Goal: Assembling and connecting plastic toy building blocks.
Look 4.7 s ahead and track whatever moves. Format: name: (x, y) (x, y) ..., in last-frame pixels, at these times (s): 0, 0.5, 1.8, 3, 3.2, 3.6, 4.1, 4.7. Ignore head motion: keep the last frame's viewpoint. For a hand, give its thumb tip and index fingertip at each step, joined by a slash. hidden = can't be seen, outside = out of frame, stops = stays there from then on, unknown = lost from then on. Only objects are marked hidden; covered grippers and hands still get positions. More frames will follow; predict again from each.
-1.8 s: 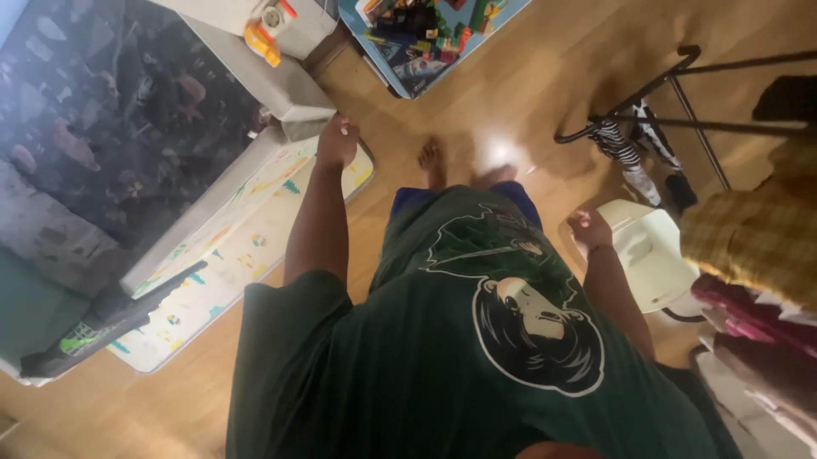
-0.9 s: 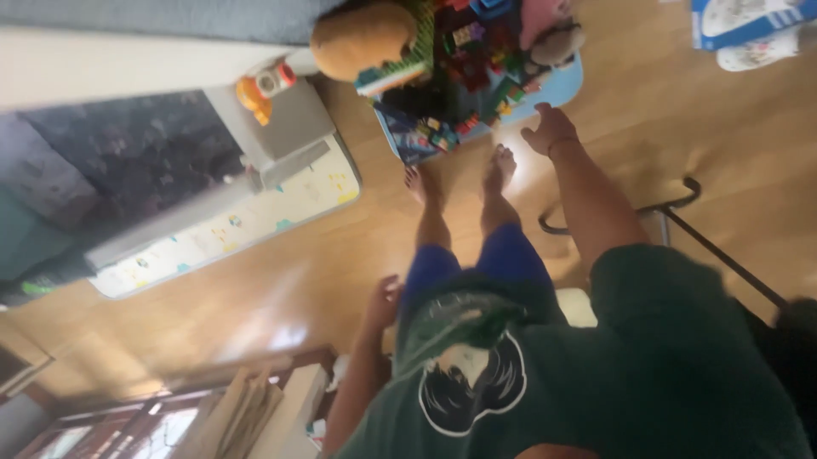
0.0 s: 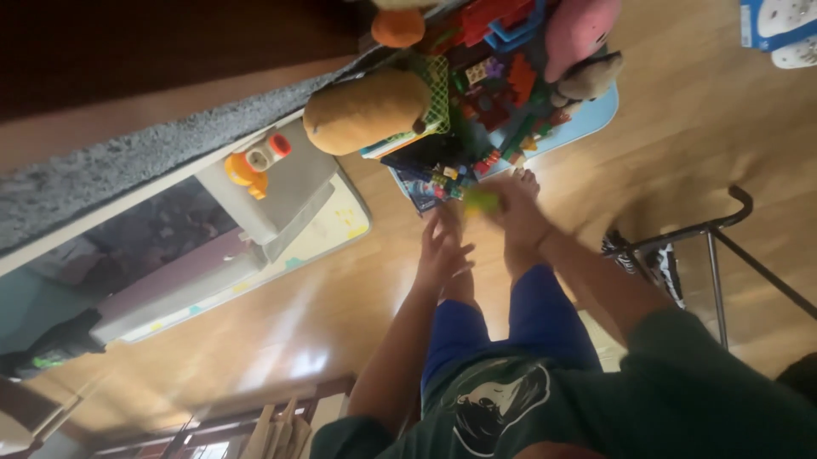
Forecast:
lime green block stack with red and yellow plates: (480, 200) (445, 263) (385, 444) outside outside outside outside outside
orange rectangular brick: (521, 71) (519, 67) outside outside outside outside outside outside
orange rectangular brick: (521, 92) hidden outside outside outside outside outside outside
left hand: (461, 252)/(443, 221) (437, 249)/(434, 240) outside/(379, 382) outside outside outside outside outside
right hand: (482, 205)/(485, 178) (501, 84)/(521, 59) outside/(545, 456) outside outside outside outside outside

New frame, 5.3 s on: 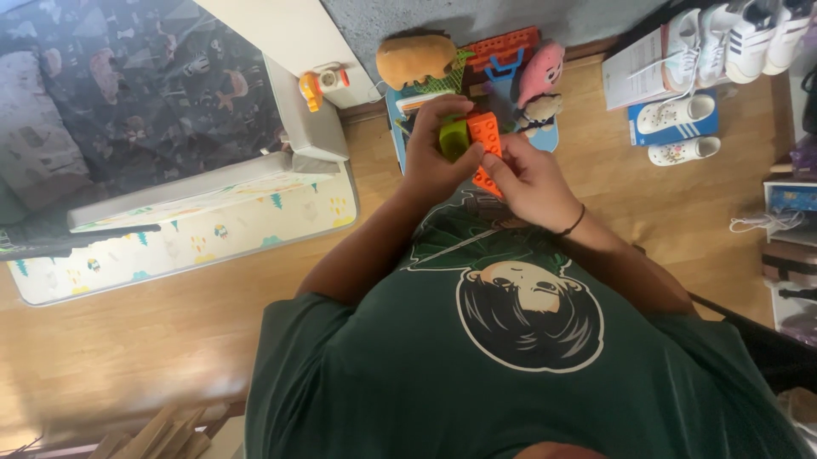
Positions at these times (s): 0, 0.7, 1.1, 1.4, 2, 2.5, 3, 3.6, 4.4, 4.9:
lime green block stack with red and yellow plates: (454, 138) (463, 142) (459, 154) (453, 153) (470, 155) (460, 150) (462, 145) (465, 150) (475, 162) (469, 156)
orange rectangular brick: (484, 135) (491, 142) (457, 124) (438, 127) (449, 132) (439, 130) (436, 132) (442, 138) (452, 163) (450, 144)
orange rectangular brick: (489, 181) (493, 186) (529, 157) (519, 184) (527, 170) (508, 182) (512, 170) (491, 161) (497, 171) (489, 165)
left hand: (476, 147)/(465, 108) (481, 158)/(473, 107) (454, 146)/(462, 117) (436, 143)/(448, 121) (446, 146)/(454, 135) (440, 143)/(454, 129) (439, 144)/(447, 135) (446, 150)/(445, 142) (475, 182)/(468, 134) (468, 177)/(451, 130)
right hand: (488, 160)/(487, 150) (491, 164)/(488, 158) (511, 181)/(501, 147) (504, 202)/(494, 174) (510, 178)/(517, 166) (493, 193)/(503, 177) (521, 145)/(506, 144) (500, 155)/(493, 150) (487, 186)/(489, 159) (484, 175)/(480, 158)

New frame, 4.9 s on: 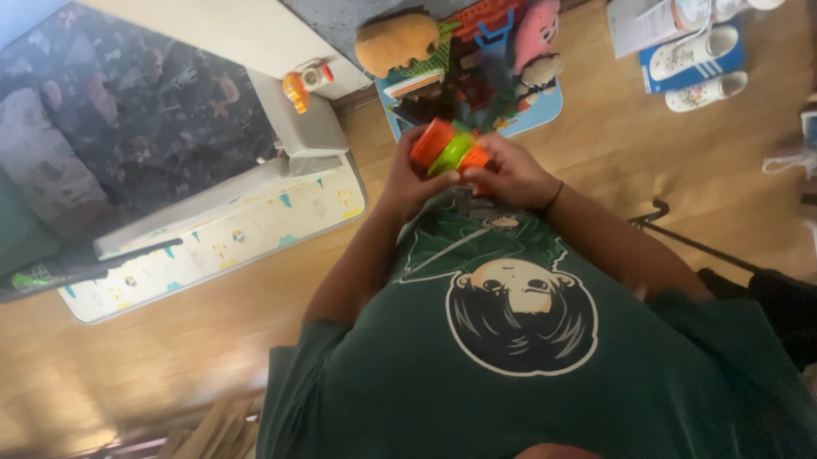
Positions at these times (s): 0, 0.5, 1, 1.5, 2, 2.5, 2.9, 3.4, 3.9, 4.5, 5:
lime green block stack with red and yellow plates: (453, 153) (417, 167) (400, 211) (404, 216) (405, 211) (409, 180) (428, 183) (471, 109) (465, 107) (457, 142) (447, 153)
orange rectangular brick: (431, 143) (411, 154) (394, 203) (399, 208) (402, 201) (411, 168) (428, 171) (480, 102) (474, 102) (468, 141) (459, 151)
orange rectangular brick: (475, 159) (422, 182) (406, 221) (409, 224) (409, 220) (414, 192) (428, 196) (463, 117) (455, 111) hidden hidden
green and tan block build with purple flower: hidden hidden (463, 58) (473, 57) (488, 56) (521, 76) (519, 90) (539, 103) (547, 103) (485, 51) (480, 59)
left hand: (453, 177)/(431, 128) (410, 170)/(407, 153) (397, 212)/(392, 206) (401, 216)/(396, 210) (399, 209)/(399, 201) (410, 179)/(403, 163) (426, 180)/(428, 170) (475, 96)/(478, 92) (462, 95)/(466, 84) (460, 148)/(460, 137) (450, 160)/(452, 148)
right hand: (470, 171)/(466, 152) (483, 160)/(479, 164) (466, 72)/(487, 63) (470, 61)/(478, 63) (490, 59)/(501, 61) (522, 88)/(527, 94) (520, 98)/(527, 106) (540, 112)/(545, 117) (545, 115)/(555, 119) (490, 65)/(499, 61) (495, 64)/(502, 66)

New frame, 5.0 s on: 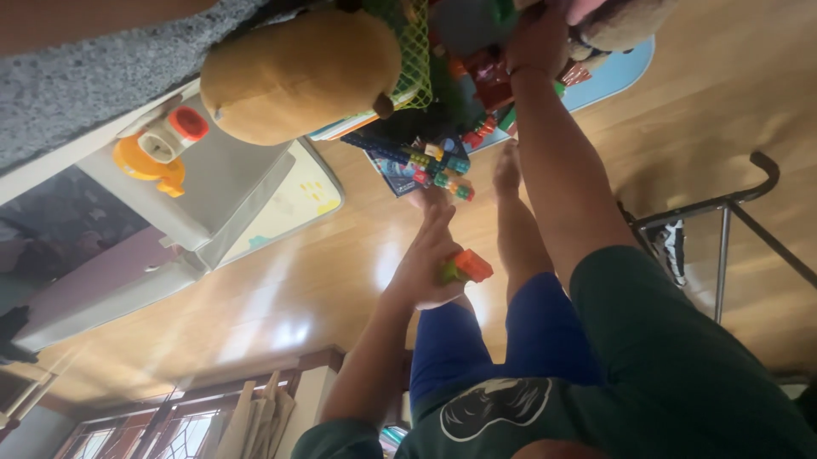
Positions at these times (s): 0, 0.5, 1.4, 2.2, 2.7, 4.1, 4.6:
lime green block stack with red and yellow plates: (453, 270) (438, 276) (295, 187) (275, 172) (256, 195) (420, 261) (435, 269)
orange rectangular brick: (474, 265) (458, 269) (284, 158) (257, 141) (238, 171) (411, 246) (421, 248)
orange rectangular brick: hidden hidden (300, 209) (282, 201) (268, 222) (425, 278) (441, 290)
green and tan block build with purple flower: (500, 10) (506, 13) (521, 19) (521, 19) (521, 19) hidden hidden
green block build with yellow dome: (520, 120) (520, 120) (520, 120) (520, 120) (520, 120) (530, 89) (546, 163)
small orange square brick: hidden hidden hidden (343, 142) (390, 184) hidden hidden
dark red block build: (492, 79) (463, 66) hidden (486, 89) stops
left hand: (460, 287)/(461, 258) (448, 294)/(448, 258) (282, 196)/(269, 146) (251, 174)/(254, 145) (237, 195)/(237, 160) (413, 263)/(411, 248) (411, 278)/(418, 248)
right hand: (531, 6)/(545, 5) (471, 34)/(475, 36) (476, 76)/(487, 80) (321, 135)/(336, 125) (366, 186)/(370, 169) (494, 99)/(537, 96) (529, 185)/(551, 159)

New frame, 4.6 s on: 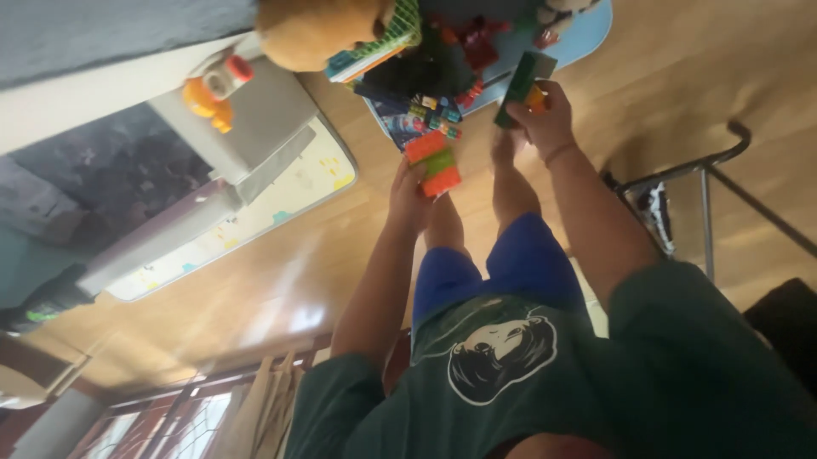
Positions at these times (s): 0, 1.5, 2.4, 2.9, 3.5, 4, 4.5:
lime green block stack with red and yellow plates: (437, 163) outside outside outside (265, 407) (357, 388) (373, 266)
orange rectangular brick: (426, 147) outside outside outside (225, 394) (340, 371) (365, 243)
orange rectangular brick: (442, 181) outside outside outside (286, 421) (382, 398) (390, 282)
green block build with yellow dome: (525, 89) outside outside outside (445, 414) (342, 410) (351, 297)
left hand: (419, 168)/(424, 149) outside outside outside (228, 424)/(253, 376) (307, 457)/(324, 328) (333, 294)/(353, 226)
right hand: (511, 105)/(529, 88) outside outside outside outside outside (484, 174)/(506, 170)

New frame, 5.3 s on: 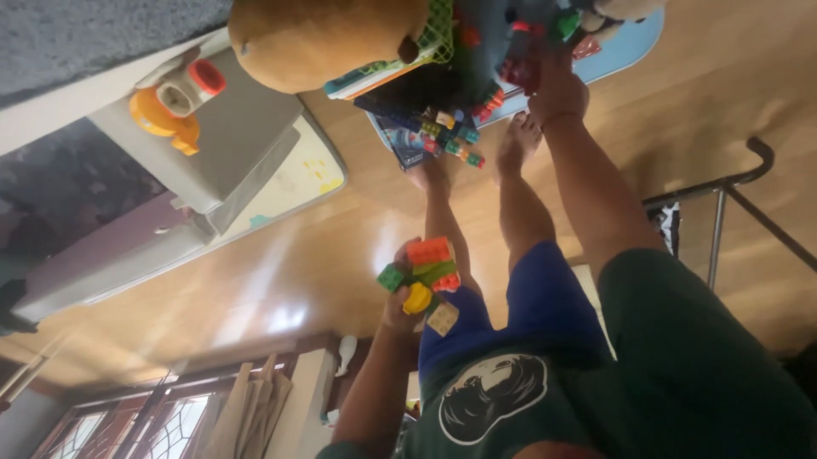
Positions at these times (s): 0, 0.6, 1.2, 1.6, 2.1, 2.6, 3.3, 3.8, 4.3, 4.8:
lime green block stack with red and yellow plates: (435, 269) (473, 221) (448, 229) (434, 251) (379, 296) (325, 306) (311, 311) (321, 307) (323, 309) (346, 294)
orange rectangular brick: (429, 251) (469, 199) (440, 206) (427, 229) (367, 277) (312, 291) (297, 295) (308, 291) (309, 291) (334, 272)
orange rectangular brick: (446, 282) (484, 232) (460, 240) (448, 262) (393, 308) (338, 317) (327, 322) (337, 320) (339, 322) (361, 307)
green block build with yellow dome: (416, 297) (452, 250) (426, 255) (414, 274) (361, 316) (316, 326) (298, 331) (307, 329) (304, 330) (323, 316)
small orange square brick: hidden hidden hidden (534, 80) (385, 161) (304, 166) (382, 157) (377, 148) (373, 140) hidden
small red block piece: (526, 28) hidden hidden (487, 81) (322, 155) (280, 194) hidden hidden hidden hidden
left hand: (405, 285)/(418, 235) (439, 242)/(455, 185) (410, 249)/(430, 195) (399, 272)/(419, 214) (341, 319)/(362, 260) (292, 331)/(308, 279) (276, 336)/(291, 284) (283, 331)/(301, 277) (280, 331)/(302, 275) (301, 316)/(327, 257)
right hand: (533, 81)/(547, 36) (519, 51)/(516, 18) (514, 41)/(520, 28) (504, 79)/(516, 67) (349, 161)/(353, 146) (274, 174)/(272, 160) (311, 104)/(295, 113) unknown

